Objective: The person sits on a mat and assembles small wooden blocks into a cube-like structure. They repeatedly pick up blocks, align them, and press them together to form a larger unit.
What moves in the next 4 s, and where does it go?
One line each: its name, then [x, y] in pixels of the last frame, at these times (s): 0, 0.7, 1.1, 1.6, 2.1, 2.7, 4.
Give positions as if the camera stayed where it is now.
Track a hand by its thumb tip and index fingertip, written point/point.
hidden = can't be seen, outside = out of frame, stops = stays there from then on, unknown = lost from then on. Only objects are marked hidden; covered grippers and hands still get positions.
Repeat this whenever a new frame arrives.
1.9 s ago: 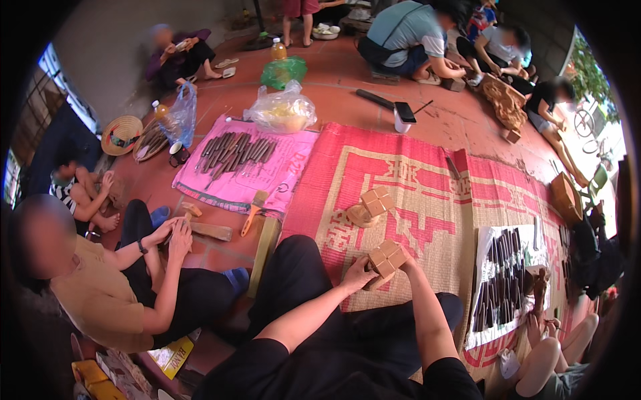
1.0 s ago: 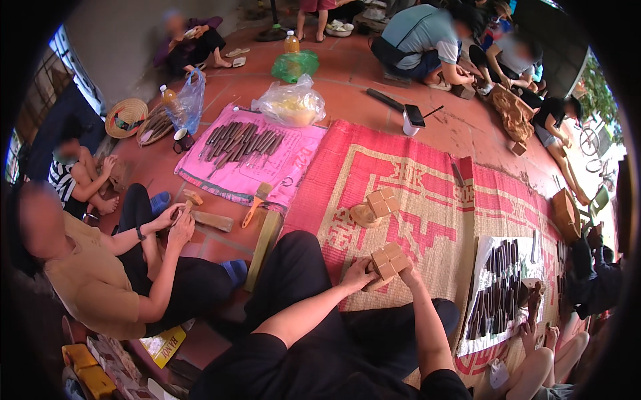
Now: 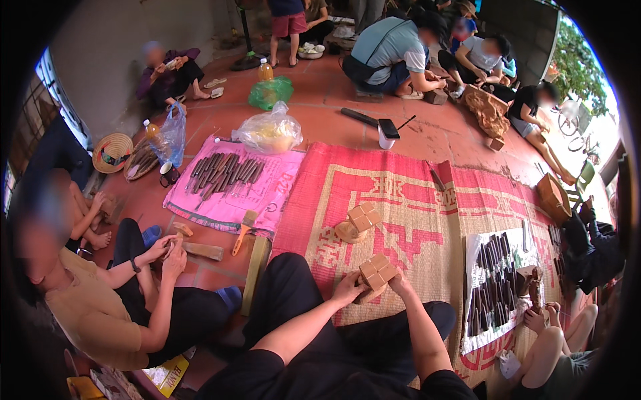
left hand: [370, 287]/[364, 272] [373, 286]/[368, 272] [370, 285]/[366, 272] [370, 285]/[365, 271] [376, 282]/[376, 269] [376, 283]/[376, 267] [374, 285]/[371, 267]
right hand: [380, 273]/[376, 270] [382, 274]/[380, 269] [382, 274]/[379, 271] [384, 274]/[382, 271] [382, 285]/[382, 281] [389, 284]/[389, 277] [378, 286]/[378, 280]

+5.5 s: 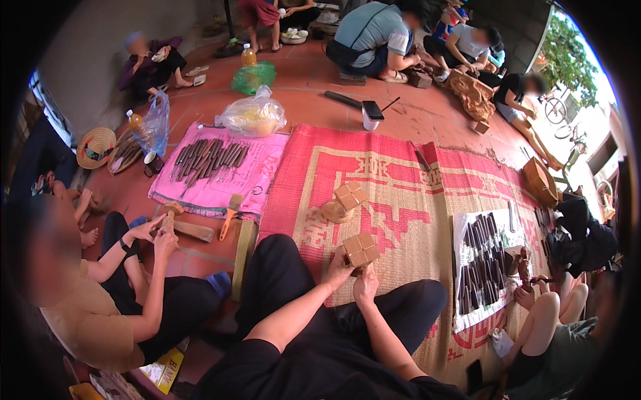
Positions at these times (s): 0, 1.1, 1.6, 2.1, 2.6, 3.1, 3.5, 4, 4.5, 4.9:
right hand: [363, 275]/[365, 258] [368, 270]/[370, 255] [366, 270]/[368, 257] [365, 271]/[369, 257] [366, 271]/[367, 257] [367, 269]/[369, 255] [370, 263]/[368, 253] stops

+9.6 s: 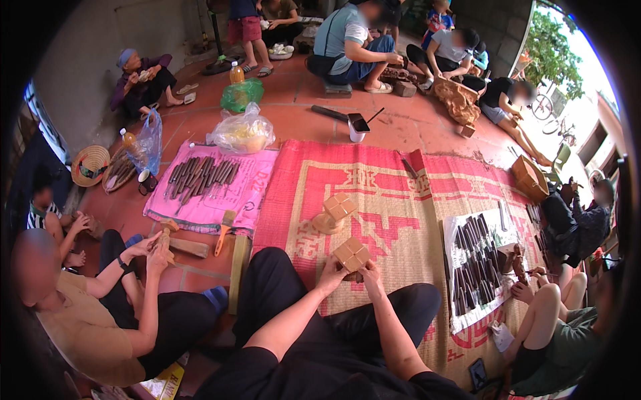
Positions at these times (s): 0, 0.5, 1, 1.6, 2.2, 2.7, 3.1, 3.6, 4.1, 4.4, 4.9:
left hand: [353, 267]/[349, 255] [337, 320]/[333, 316] [343, 388]/[358, 379] [333, 384]/[342, 379] [337, 383]/[342, 376] [331, 383]/[338, 377] [330, 382]/[333, 377] [327, 380]/[330, 375] [346, 282]/[336, 257] [352, 273]/[347, 255] [356, 270]/[349, 255]

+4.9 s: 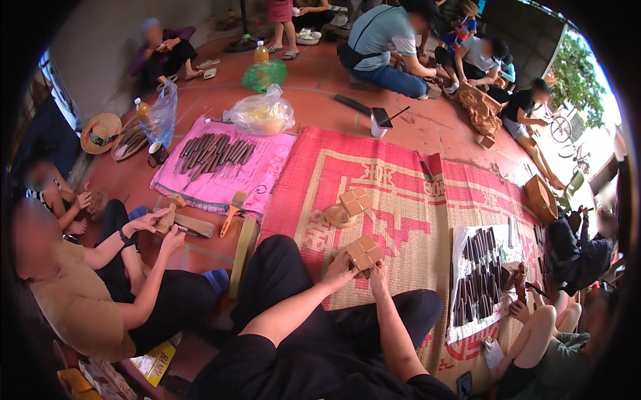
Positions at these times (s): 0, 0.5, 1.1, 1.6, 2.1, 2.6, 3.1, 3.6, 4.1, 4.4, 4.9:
right hand: [370, 257]/[365, 258] [371, 258]/[367, 254] [371, 259]/[371, 255] [368, 250]/[366, 246] [368, 247]/[364, 245] [373, 243]/[368, 242] [369, 254]/[367, 249] [371, 263]/[372, 259] [368, 271]/[372, 261] stops

